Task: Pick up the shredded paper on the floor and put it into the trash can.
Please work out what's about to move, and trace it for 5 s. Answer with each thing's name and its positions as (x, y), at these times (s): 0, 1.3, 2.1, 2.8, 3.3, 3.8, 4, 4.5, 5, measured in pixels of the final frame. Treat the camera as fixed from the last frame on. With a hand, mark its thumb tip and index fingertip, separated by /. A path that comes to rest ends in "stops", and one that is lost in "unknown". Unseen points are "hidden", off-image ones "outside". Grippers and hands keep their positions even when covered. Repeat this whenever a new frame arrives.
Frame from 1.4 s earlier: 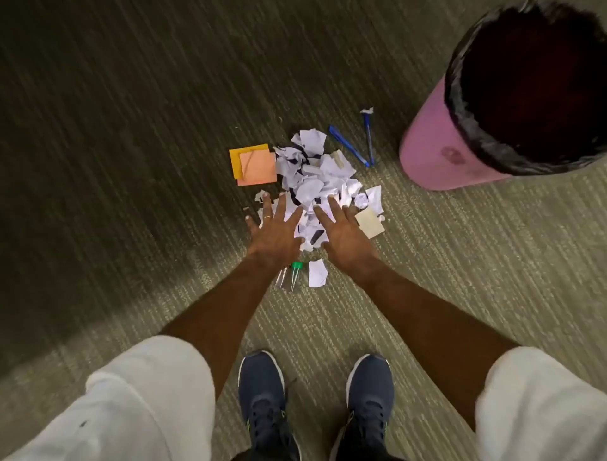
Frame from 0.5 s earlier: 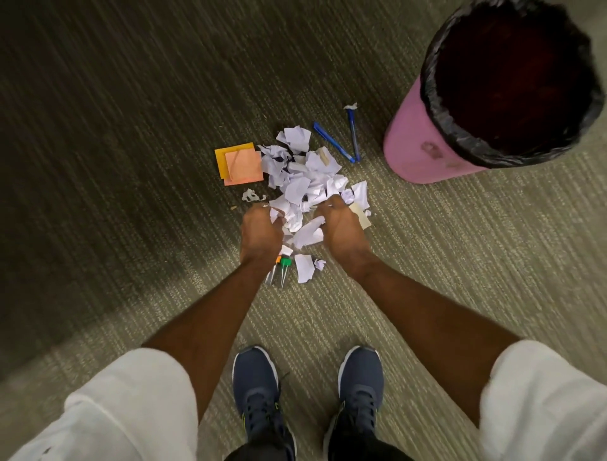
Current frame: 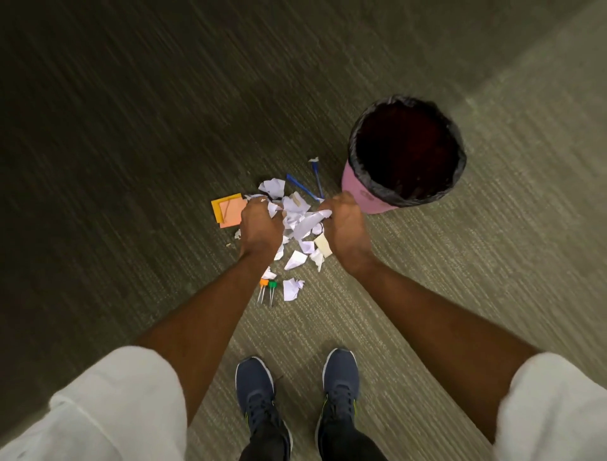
bunch of torn white paper: (302, 221) (379, 172) stops
bunch of crumpled white paper: (275, 229) (275, 229) (275, 229) (275, 229) (267, 237) (268, 238) (268, 233) (278, 204) (358, 168)
left hand: (282, 210)/(266, 201) (401, 168)/(381, 148) (284, 224)/(270, 207) (272, 250)/(256, 232) (276, 248)/(260, 232) (255, 243)/(259, 233) (251, 239)/(257, 231) (262, 209)/(264, 198) (336, 173)/(346, 166)
right hand: (337, 223)/(325, 217) (427, 174)/(427, 165) (316, 230)/(315, 216) (291, 240)/(285, 228) (282, 248)/(265, 227) (287, 236)/(277, 228) (291, 231)/(281, 225) (307, 202)/(297, 195) (378, 173)/(378, 164)

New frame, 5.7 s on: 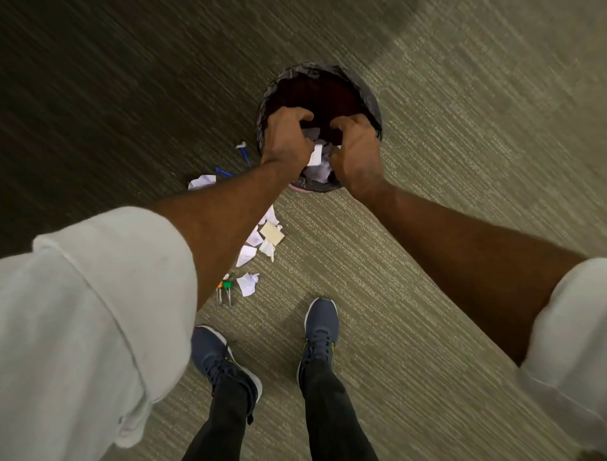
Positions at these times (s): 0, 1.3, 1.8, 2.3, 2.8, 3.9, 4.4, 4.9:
bunch of white and beige paper scraps: (269, 232) (261, 232) (264, 227) (253, 228) (249, 240) (291, 185) (320, 155) (315, 168)
left hand: (307, 139)/(305, 112) (249, 260)/(248, 231) (253, 251)/(257, 219) (253, 259)/(254, 233) (244, 257)/(249, 252) (267, 196)/(267, 190) (303, 127)/(300, 138) (291, 107)/(296, 125)
right hand: (341, 148)/(335, 126) (267, 243)/(266, 221) (271, 238)/(263, 216) (261, 227)/(248, 215) (254, 238)/(241, 232) (283, 174)/(284, 186) (334, 143)/(335, 152) (335, 142)/(338, 148)

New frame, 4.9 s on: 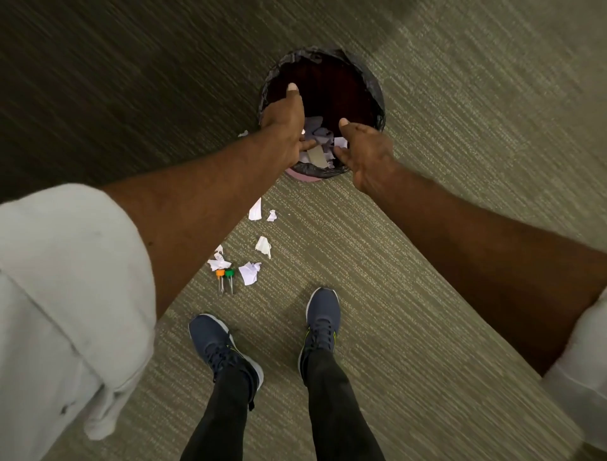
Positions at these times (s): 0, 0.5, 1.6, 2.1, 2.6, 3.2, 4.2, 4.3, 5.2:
small white paper scraps: (219, 260) (219, 260) (219, 260) (216, 259) (214, 242) (209, 236) (290, 127) (301, 152) hidden
torn white paper pieces: (249, 273) (249, 273) (249, 273) (253, 267) (265, 227) (257, 225) (320, 146) (318, 156) hidden
left hand: (293, 87)/(298, 108) (249, 185)/(245, 190) (227, 267)/(220, 243) (221, 258)/(227, 257) (217, 245)/(222, 244) (216, 241)/(217, 235) (311, 136)/(296, 121) (310, 137)/(295, 115) (213, 255)/(210, 234)
right hand: (338, 123)/(340, 130) (276, 213)/(283, 200) (253, 284)/(244, 254) (261, 264)/(253, 255) (271, 226)/(270, 223) (263, 219)/(265, 220) (332, 136)/(336, 114) (336, 139)/(339, 118) (281, 270)/(268, 257)

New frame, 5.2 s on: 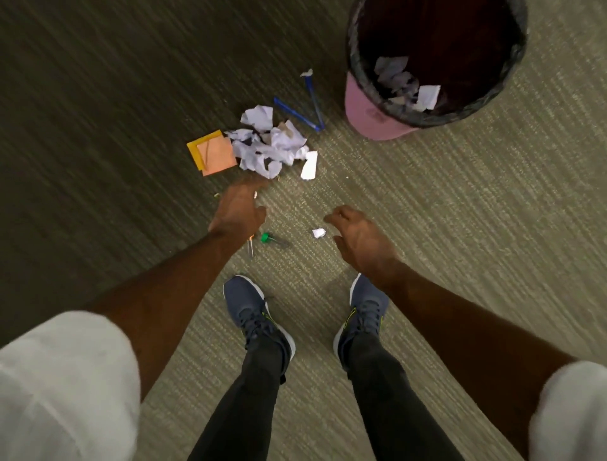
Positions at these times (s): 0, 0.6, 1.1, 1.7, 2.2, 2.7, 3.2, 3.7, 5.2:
wad of torn white paper: (260, 158) (260, 158) (266, 155) (277, 162) (300, 104) (405, 52) (420, 82) stops
bunch of white and cream paper pieces: (258, 118) (258, 118) (258, 118) (258, 118) (258, 118) (258, 118) hidden hidden (266, 135)
left hand: (264, 211)/(263, 185) (257, 209)/(240, 191) (262, 188)/(261, 189) (266, 177)/(265, 172) (276, 117)/(278, 113) (416, 53)/(406, 51) (429, 49)/(437, 30) (330, 93)/(325, 86) (253, 134)/(254, 130)
right hand: (340, 239)/(327, 222) (321, 239)/(309, 233) (293, 164)/(266, 135) (282, 163)/(279, 158) (312, 99)/(305, 83) (445, 58)/(447, 37) (481, 75)/(470, 29) (393, 115)/(375, 89) (284, 145)/(277, 139)

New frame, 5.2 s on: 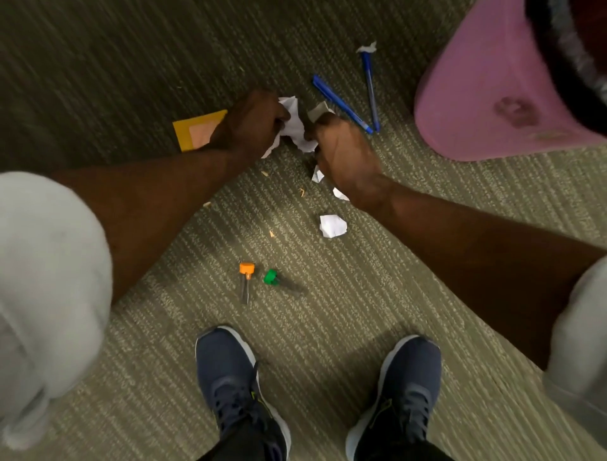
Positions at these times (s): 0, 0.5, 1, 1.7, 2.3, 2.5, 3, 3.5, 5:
bunch of white and cream paper pieces: (296, 126) (325, 95) outside outside hidden hidden hidden hidden hidden
handful of white paper scraps: hidden hidden (330, 143) (330, 143) (330, 143) (330, 143) (318, 141) (315, 151) outside
left hand: (280, 120)/(280, 116) (295, 68)/(302, 79) outside outside (302, 130)/(309, 104) (297, 147)/(292, 100) (320, 166)/(316, 114) (290, 154)/(293, 158) outside
right hand: (323, 144)/(314, 134) (383, 132)/(362, 106) outside outside (408, 193)/(398, 153) (366, 182)/(357, 147) (345, 164)/(332, 137) (344, 153)/(336, 141) outside

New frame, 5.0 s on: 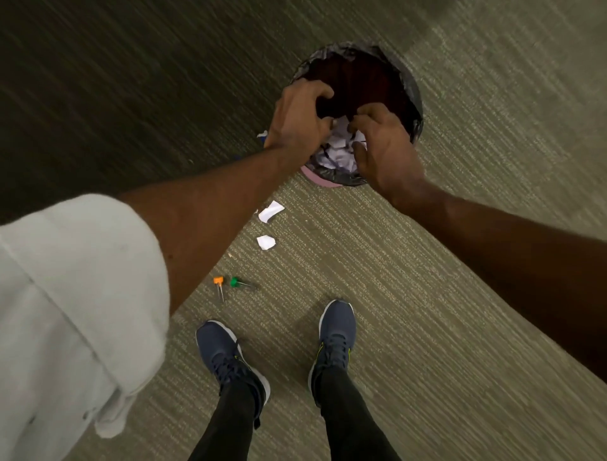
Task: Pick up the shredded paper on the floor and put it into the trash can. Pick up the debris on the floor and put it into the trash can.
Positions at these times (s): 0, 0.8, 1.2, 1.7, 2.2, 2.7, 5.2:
small crumpled white paper bits: hidden (224, 202) (224, 202) (228, 207) (236, 229) (256, 187) hidden
folded white paper scraps: (267, 242) (267, 242) (265, 249) (269, 213) (272, 224) (309, 172) hidden
left hand: (332, 119)/(327, 89) (236, 222)/(237, 221) (253, 223)/(255, 211) (234, 209)/(235, 212) (232, 230)/(235, 228) (250, 188)/(255, 182) (189, 245)/(189, 238)
right hand: (366, 141)/(355, 128) (270, 255)/(261, 243) (269, 250)/(260, 245) (286, 218)/(265, 206) (281, 229)/(274, 217) (301, 170)/(311, 168) (223, 162)/(225, 163)

